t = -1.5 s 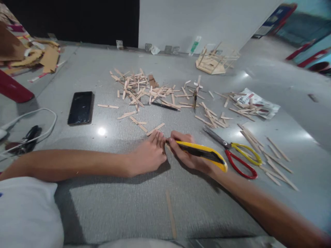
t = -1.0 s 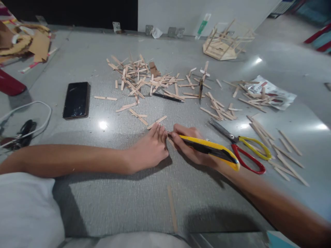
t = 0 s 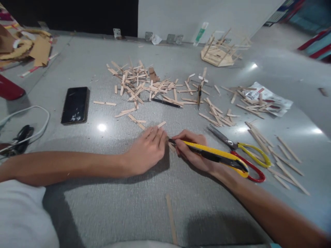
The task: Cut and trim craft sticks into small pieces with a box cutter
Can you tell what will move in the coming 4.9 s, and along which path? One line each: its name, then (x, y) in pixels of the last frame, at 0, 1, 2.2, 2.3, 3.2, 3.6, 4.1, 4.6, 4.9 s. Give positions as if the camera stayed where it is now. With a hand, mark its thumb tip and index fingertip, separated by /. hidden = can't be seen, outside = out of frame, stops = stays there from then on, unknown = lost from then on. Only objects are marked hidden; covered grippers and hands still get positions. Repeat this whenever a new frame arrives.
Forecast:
yellow and black box cutter: (213, 155) (216, 152) (217, 145) (217, 144) (210, 150) (210, 149) (213, 151) (211, 148) (212, 148)
wooden craft stick with a slot: (172, 147) (166, 137) (173, 141) (173, 141) (173, 142) (174, 142) (174, 142) (172, 141) (172, 140)
left hand: (161, 147)/(165, 134) (164, 154)/(165, 149) (171, 166)/(178, 144) (171, 166)/(178, 144) (171, 156)/(171, 128) stops
right hand: (175, 140)/(174, 145) (178, 136)/(178, 139) (179, 133)/(183, 141) (179, 131)/(183, 140) (175, 133)/(182, 144) (176, 132)/(183, 145) (177, 134)/(184, 148) (175, 132)/(180, 145) (175, 133)/(179, 144)

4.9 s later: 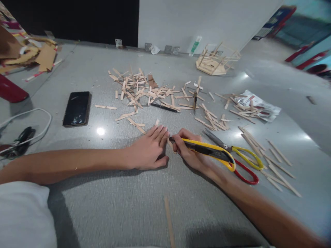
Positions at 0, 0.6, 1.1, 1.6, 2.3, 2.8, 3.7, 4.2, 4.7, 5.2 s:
yellow and black box cutter: (207, 150) (202, 155) (208, 149) (205, 147) (209, 151) (210, 149) (211, 146) (207, 145) (204, 151) (206, 140)

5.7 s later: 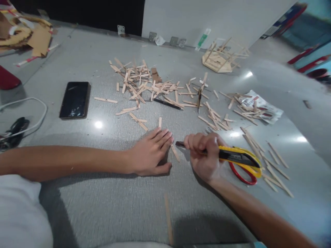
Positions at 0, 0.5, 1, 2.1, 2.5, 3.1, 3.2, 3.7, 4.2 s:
yellow and black box cutter: (222, 154) (218, 154) (215, 154) (215, 162) stops
left hand: (173, 167)/(173, 139) (173, 167)/(172, 139) (173, 167)/(171, 139) (172, 165)/(170, 139) (170, 164)/(170, 140) (170, 165)/(169, 141) (170, 165)/(170, 141) (170, 164)/(170, 140) (168, 162)/(169, 141)
right hand: (214, 136)/(204, 153) (203, 139)/(201, 156) (200, 138)/(198, 157) (196, 141)/(195, 161) unknown

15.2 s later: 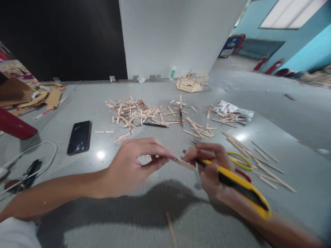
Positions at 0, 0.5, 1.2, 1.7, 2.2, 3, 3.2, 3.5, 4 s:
yellow and black box cutter: (230, 179) (216, 182) (201, 186) (193, 175) (192, 176) (193, 176) (192, 177) (191, 175) (182, 192)
wooden craft stick with a slot: (181, 162) (177, 167) (161, 170) (159, 167) (159, 167) (160, 167) (159, 168) (159, 167) (158, 162)
left hand: (168, 157)/(176, 161) (175, 170)/(174, 163) (159, 166)/(154, 171) (158, 164)/(153, 167) (158, 164)/(152, 166) (157, 164)/(152, 167) (157, 164)/(152, 167) (158, 164)/(152, 166) (155, 162)/(151, 163)

